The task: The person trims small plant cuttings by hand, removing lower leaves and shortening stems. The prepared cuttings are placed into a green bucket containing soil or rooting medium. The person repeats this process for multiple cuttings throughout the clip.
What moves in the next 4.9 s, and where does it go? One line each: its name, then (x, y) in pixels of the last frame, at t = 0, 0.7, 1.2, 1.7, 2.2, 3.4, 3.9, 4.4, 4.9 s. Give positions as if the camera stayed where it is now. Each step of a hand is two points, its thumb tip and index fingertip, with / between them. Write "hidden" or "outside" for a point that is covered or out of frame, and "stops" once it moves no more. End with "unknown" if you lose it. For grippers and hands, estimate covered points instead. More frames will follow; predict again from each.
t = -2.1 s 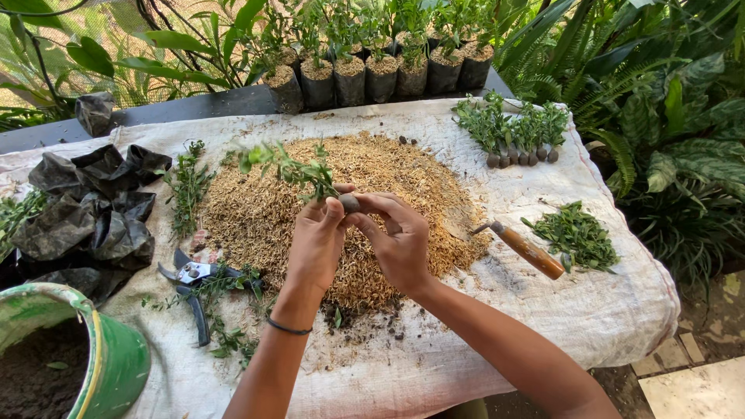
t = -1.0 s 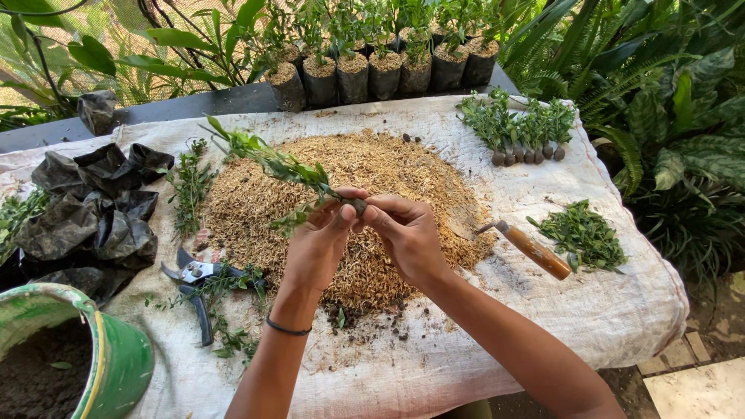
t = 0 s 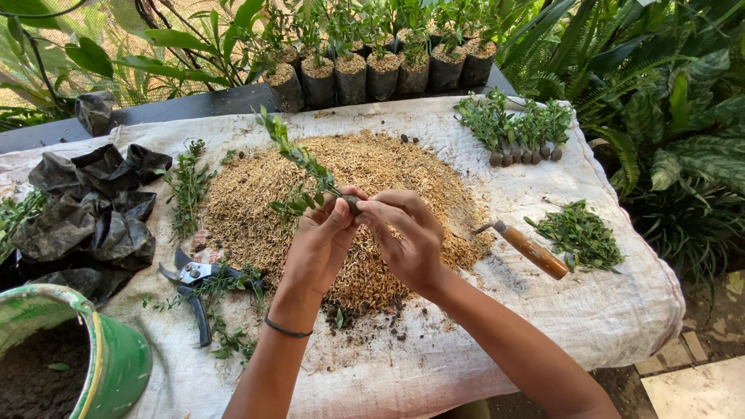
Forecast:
leafy cutting with clay ball: (313, 169) (316, 175) (312, 177) (302, 196) (303, 191) (308, 174) (310, 171) (318, 172) (327, 174)
left hand: (340, 203)/(353, 192) (343, 205)/(356, 194) (350, 206)/(358, 192) (353, 208)/(356, 193) (355, 208)/(356, 194) (340, 198)/(350, 186) (332, 194)/(345, 185) (333, 198)/(346, 198) (345, 192)/(366, 199)
right hand: (363, 216)/(361, 206) (369, 213)/(370, 206) (369, 214)/(367, 214) (364, 211)/(368, 199) (366, 211)/(371, 193) (359, 223)/(348, 210) (365, 217)/(360, 200) (362, 217)/(365, 192) (363, 213)/(371, 193)

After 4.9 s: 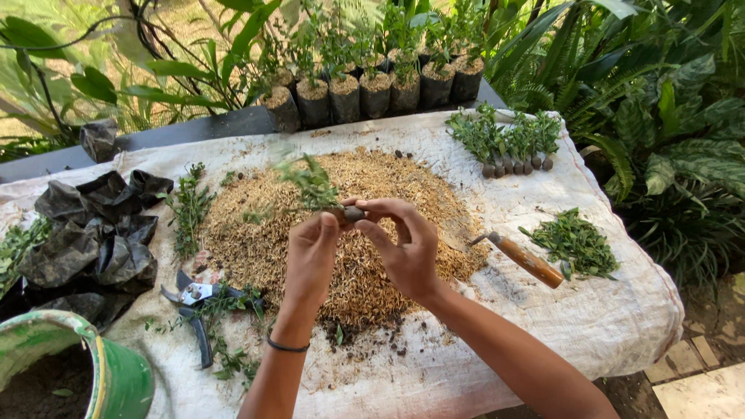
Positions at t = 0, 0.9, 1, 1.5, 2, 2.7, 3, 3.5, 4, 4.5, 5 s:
leafy cutting with clay ball: (319, 193) (313, 210) (317, 217) (314, 191) (316, 193) (310, 215) (310, 211) (312, 212) (314, 198) (314, 189) (317, 190)
left hand: (337, 210)/(359, 215) (359, 211)/(356, 229) (356, 218)/(357, 221) (347, 236)/(346, 221) (349, 229)/(348, 214) (349, 228)/(345, 211) (350, 233)/(347, 215) (346, 226)/(348, 219) (339, 221)/(342, 216) stops
right hand: (355, 229)/(362, 210) (366, 216)/(352, 213) (368, 216)/(352, 216) (354, 231)/(340, 240) (351, 231)/(340, 225) (355, 230)/(345, 223) (362, 225)/(344, 230) (354, 230)/(342, 221) (352, 229)/(338, 227) (361, 218)/(339, 226) (356, 224)/(339, 228)

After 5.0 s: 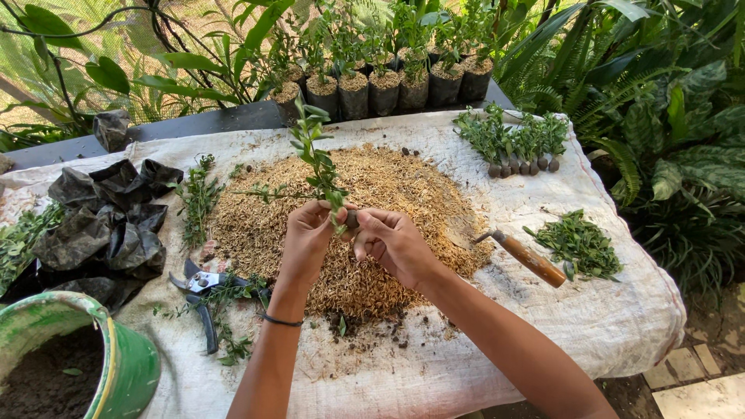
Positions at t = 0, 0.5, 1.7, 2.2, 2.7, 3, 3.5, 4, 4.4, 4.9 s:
leafy cutting with clay ball: (325, 182) (325, 185) (324, 190) (315, 199) (313, 195) (315, 190) (319, 186) (327, 184) (311, 192) (313, 193)
right hand: (362, 216)/(345, 219) (351, 225)/(340, 226) (364, 221)/(343, 219) (354, 223)/(353, 204) (357, 220)/(357, 204) (358, 223)/(360, 203) (352, 227)/(350, 205) (358, 222)/(355, 208) (354, 222)/(350, 204) (356, 219)/(355, 197)

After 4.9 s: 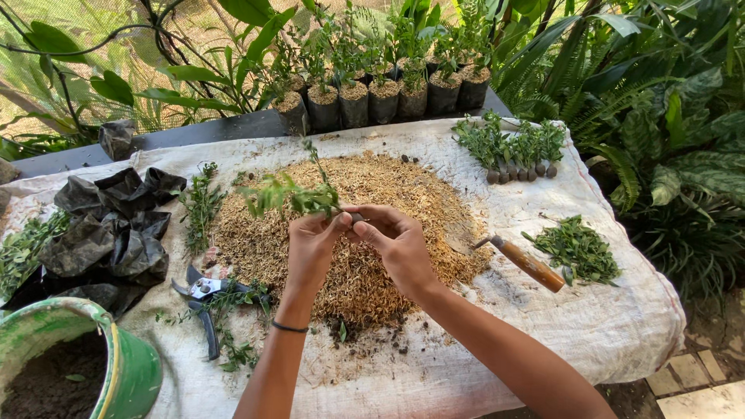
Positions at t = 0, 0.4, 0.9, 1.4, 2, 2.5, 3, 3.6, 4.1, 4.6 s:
leafy cutting with clay ball: (314, 200) (323, 194) (318, 198) (313, 205) (321, 204) (321, 197) (323, 197) (319, 199) (335, 188) (328, 190)
right hand: (356, 226)/(355, 204) (366, 218)/(360, 203) (359, 223)/(353, 210) (366, 218)/(358, 210) (356, 226)/(358, 211) (360, 224)/(354, 215) stops

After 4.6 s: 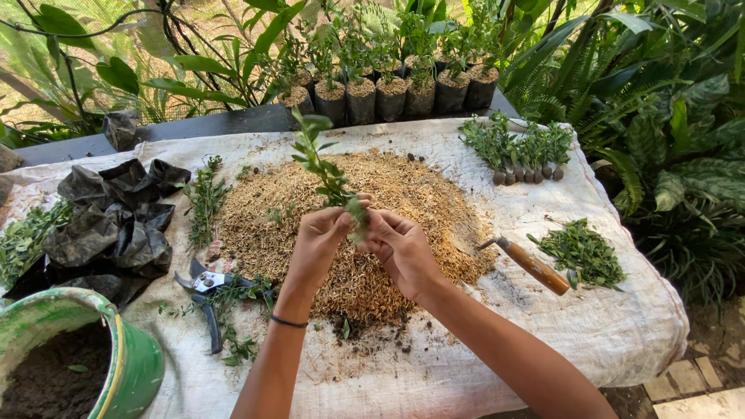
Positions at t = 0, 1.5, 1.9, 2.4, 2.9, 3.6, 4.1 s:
leafy cutting with clay ball: (335, 186) (317, 230) (318, 217) (333, 191) (338, 192) (323, 208) (334, 201)
left hand: (354, 213)/(364, 210) (351, 229)/(351, 221) (352, 235)/(358, 225) (358, 218)/(368, 212) (357, 219)/(363, 218) (359, 224)/(363, 221) (361, 224)/(369, 213)
right hand: (374, 221)/(360, 215) (367, 228)/(351, 228) (365, 229)/(350, 217) (376, 215)/(353, 216) (375, 221)/(357, 220) (368, 225)/(355, 221) (371, 219)/(359, 216)

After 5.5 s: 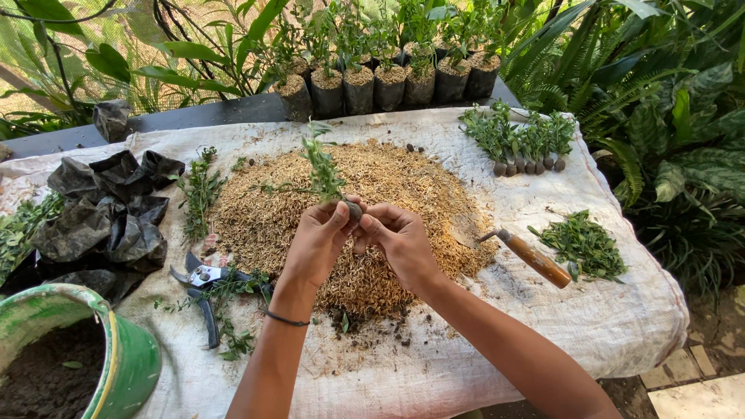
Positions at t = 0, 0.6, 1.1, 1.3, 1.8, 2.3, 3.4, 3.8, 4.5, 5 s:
leafy cutting with clay ball: (328, 186) (316, 182) (330, 188) (331, 188) (333, 189) (328, 189) (331, 194) (399, 188) (621, 130) (575, 148)
left hand: (344, 203)/(358, 202) (332, 199)/(347, 197) (343, 203)/(362, 202) (343, 204)/(361, 204) (344, 205)/(363, 202) (340, 204)/(355, 203) (360, 214)/(367, 212) (399, 231)/(412, 202) (403, 244)/(409, 223) (404, 253)/(405, 223)
right hand: (365, 218)/(358, 217) (364, 216)/(360, 208) (367, 225)/(367, 218) (368, 228)/(366, 225) (374, 224)/(372, 219) (367, 227)/(369, 210) (366, 223)/(359, 208) (419, 237)/(406, 218) (596, 161)/(595, 162) (566, 175)/(581, 172)

